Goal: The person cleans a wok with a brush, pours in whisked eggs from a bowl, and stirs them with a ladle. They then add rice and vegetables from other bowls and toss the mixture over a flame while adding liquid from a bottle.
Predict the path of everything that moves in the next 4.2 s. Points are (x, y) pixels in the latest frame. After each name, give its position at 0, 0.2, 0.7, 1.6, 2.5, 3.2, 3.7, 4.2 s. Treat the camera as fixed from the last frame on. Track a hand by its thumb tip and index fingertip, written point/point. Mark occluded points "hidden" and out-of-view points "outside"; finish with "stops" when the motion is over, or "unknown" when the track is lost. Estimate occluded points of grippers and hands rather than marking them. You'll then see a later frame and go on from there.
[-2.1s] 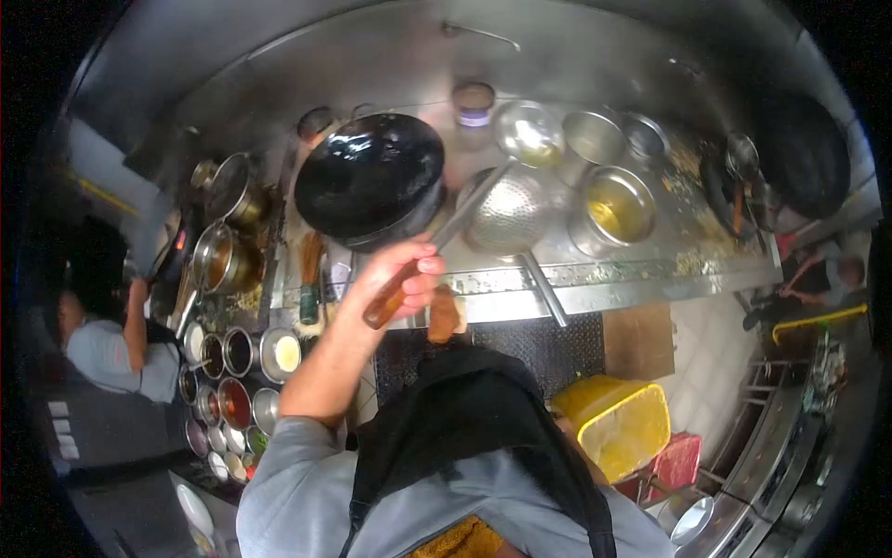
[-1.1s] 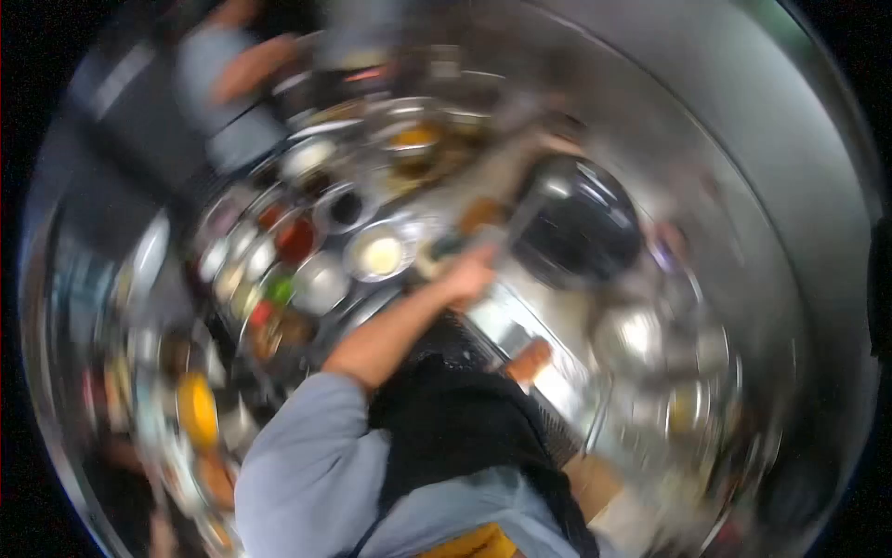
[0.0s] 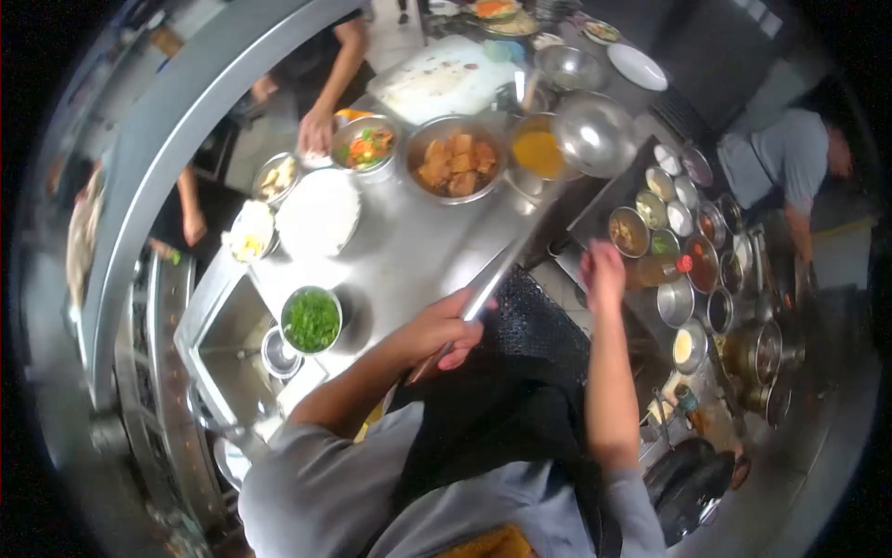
long steel ladle with wooden handle: (530, 230) (492, 174) (487, 142) (695, 471) (705, 504) (711, 494) (719, 484) (713, 478)
steel pot of whisked eggs: (538, 153) (549, 159) (563, 163) (638, 541) outside outside outside outside
left hand: (477, 332)/(494, 304) (453, 279)/(463, 253) (436, 239)/(449, 215) (660, 484)/(666, 478) (720, 493)/(713, 499) (727, 484)/(721, 490) (734, 478)/(729, 482) (715, 451)/(721, 459)
right hand: (594, 240)/(592, 243) (562, 169)/(565, 177) (586, 186)/(590, 189) outside outside outside outside outside

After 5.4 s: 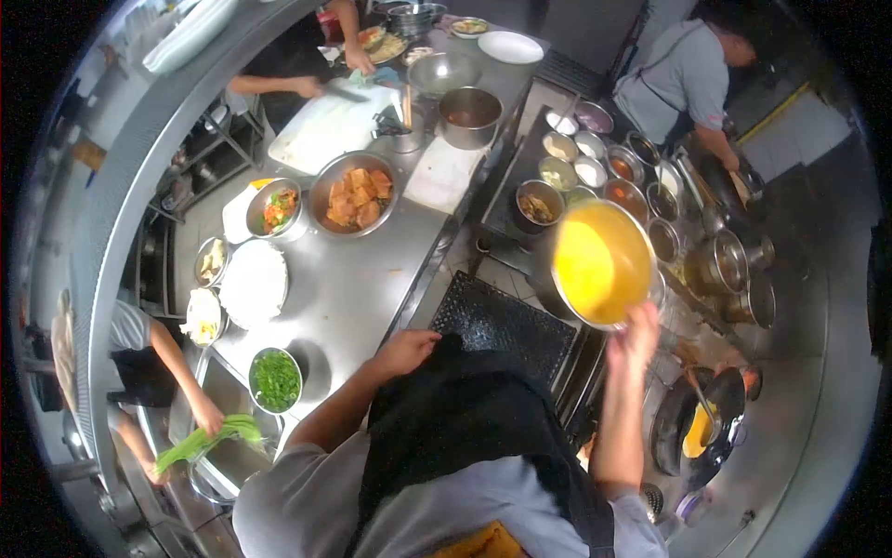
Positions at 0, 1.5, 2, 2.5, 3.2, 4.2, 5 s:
steel pot of whisked eggs: (596, 264) (432, 163) stops
left hand: (432, 342)/(438, 333) (503, 344)/(501, 345) (572, 339)/(564, 337) (509, 288)/(507, 281) (606, 397)/(599, 388) (647, 223)/(616, 234) (681, 462)/(672, 441)
right hand: (629, 301)/(636, 289) (505, 478)/(500, 481) (463, 433)/(457, 435) (462, 415)/(460, 421) (562, 448)/(563, 447) (691, 383)/(699, 369) (559, 490)/(567, 490)

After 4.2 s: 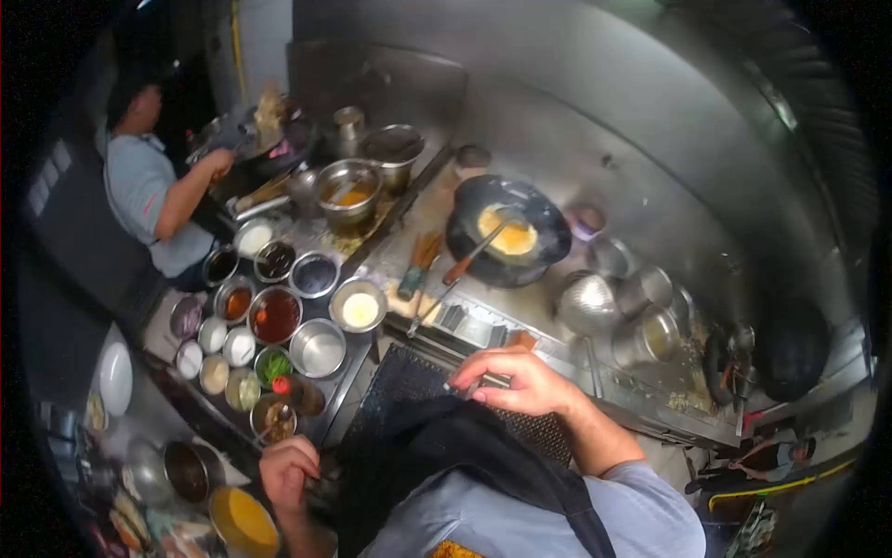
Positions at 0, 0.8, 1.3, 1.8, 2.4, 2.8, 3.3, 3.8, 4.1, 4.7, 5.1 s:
long steel ladle with wooden handle: (481, 247) (481, 247) (481, 247) (481, 247) (481, 247) (481, 247) (481, 247) (490, 234) (486, 252) (477, 229) (484, 234)
folded orange cloth: (521, 340) (521, 340) (518, 347) (572, 344) (542, 328) (453, 331) (472, 341) (572, 370) (591, 384) (556, 360) (545, 358)
left hand: (313, 462)/(322, 466) (559, 378)/(532, 377) (505, 346)/(497, 363) (568, 329)/(568, 318) (545, 320)/(536, 309) (453, 315)/(448, 301) (473, 321)/(469, 311) (476, 258)/(477, 236) (488, 275)/(488, 259) (473, 246)/(472, 232) (468, 249)/(468, 234)
right hand: (480, 394)/(465, 378) (561, 454)/(561, 442) (521, 340)/(534, 338) (584, 335)/(574, 324) (552, 328)/(564, 315) (472, 321)/(465, 311) (491, 330)/(506, 320) (580, 360)/(574, 350) (600, 372)/(589, 370) (575, 342)/(555, 341) (564, 339)/(545, 338)

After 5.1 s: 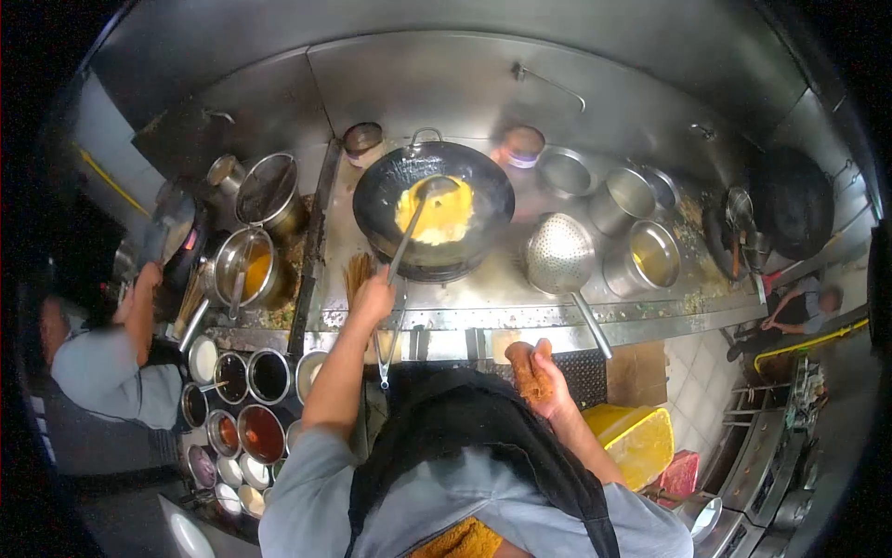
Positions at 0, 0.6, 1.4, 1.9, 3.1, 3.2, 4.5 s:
long steel ladle with wooden handle: (406, 239) (378, 281) (392, 256) (400, 279) (396, 246) (389, 258) (407, 249)
folded orange cloth: (530, 375) (562, 373) (576, 383) (572, 383) (579, 378) (586, 378) (578, 406)
left hand: (391, 283)/(384, 262) (353, 337)/(355, 303) (395, 300)/(395, 271) (394, 320)/(395, 291) (399, 292)/(397, 266) (392, 306)/(388, 275) (390, 304)/(393, 277)
right hand: (543, 351)/(522, 351) (574, 353)/(553, 352) (587, 368)/(570, 365) (583, 368)/(563, 365) (595, 359)/(571, 358) (601, 358)/(577, 356) (602, 392)/(575, 387)

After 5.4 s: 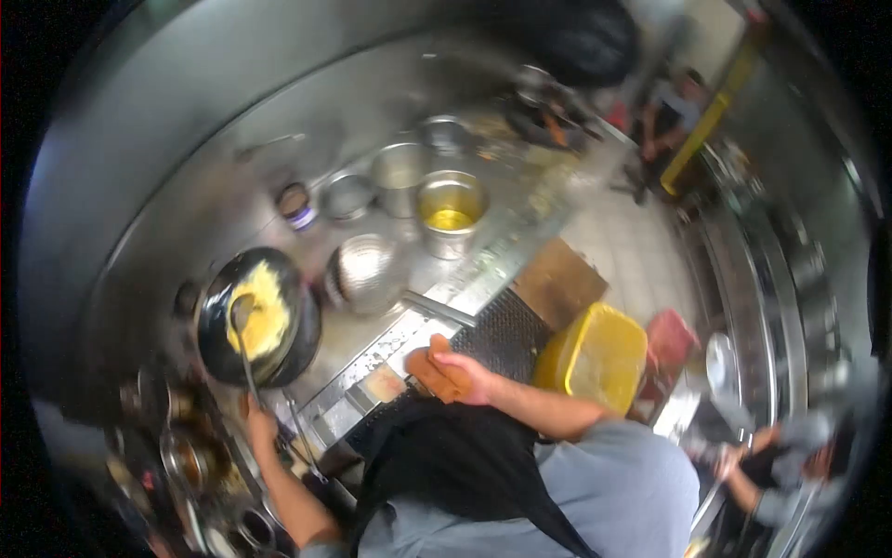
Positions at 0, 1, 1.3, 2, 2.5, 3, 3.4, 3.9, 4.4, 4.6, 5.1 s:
long steel ladle with wooden handle: (247, 367) (239, 408) (232, 379) (245, 406) (244, 401) (235, 401) (236, 387) (229, 412) (233, 415) (233, 436) (219, 417)
folded orange cloth: (436, 372) (286, 369) (289, 370) (325, 396) (323, 388) (298, 362) (297, 360) (296, 360) (335, 409) (296, 376) (300, 372)
large black wok: (251, 317) (251, 317) (249, 322) (260, 334) (261, 331) (256, 321) (258, 316) (259, 318) (277, 342) (263, 326) (266, 324)
left hand: (265, 409)/(249, 388) (255, 459)/(239, 438) (253, 423)/(236, 405) (264, 456)/(248, 436) (264, 450)/(246, 429) (253, 440)/(238, 422) (252, 418)/(238, 401) (244, 457)/(228, 435) (254, 468)/(236, 444) (243, 479)/(229, 454) (239, 463)/(222, 441)
right hand: (440, 346)/(423, 364) (271, 352)/(275, 367) (273, 361)/(273, 362) (306, 391)/(303, 387) (307, 385)/(303, 380) (281, 357)/(280, 355) (281, 352)/(279, 352) (279, 358)/(278, 357) (309, 401)/(304, 398) (281, 373)/(281, 372) (281, 368)/(280, 366)

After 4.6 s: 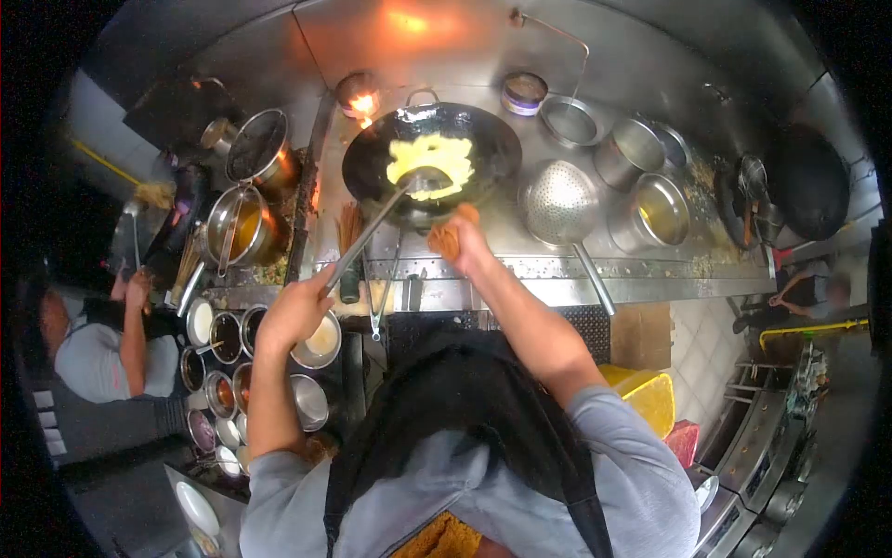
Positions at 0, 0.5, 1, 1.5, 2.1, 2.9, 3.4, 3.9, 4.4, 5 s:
long steel ladle with wooden handle: (360, 244) (355, 214) (369, 203) (385, 206) (486, 155) (492, 139) (473, 145) (350, 186) (347, 222) (358, 113)
folded orange cloth: (450, 233) (455, 233) (460, 228) (491, 292) stops
steel rice bowl: hidden hidden hidden hidden outside outside outside (598, 266) (418, 101) (597, 99)
left hand: (332, 295)/(337, 259) (337, 273)/(333, 239) (368, 270)/(355, 245) (400, 290)/(380, 267) (485, 230)/(483, 219) (489, 184)/(484, 193) (456, 194)/(456, 199) (343, 274)/(345, 254) (377, 323)/(354, 302) (335, 217)/(353, 166)
right hand: (448, 222)/(445, 219) (450, 217)/(447, 214) (454, 205)/(451, 211) (489, 285)/(502, 269) (579, 413)/(578, 412) outside outside (633, 314)/(631, 313) (442, 113)/(438, 111) (633, 107)/(648, 92)

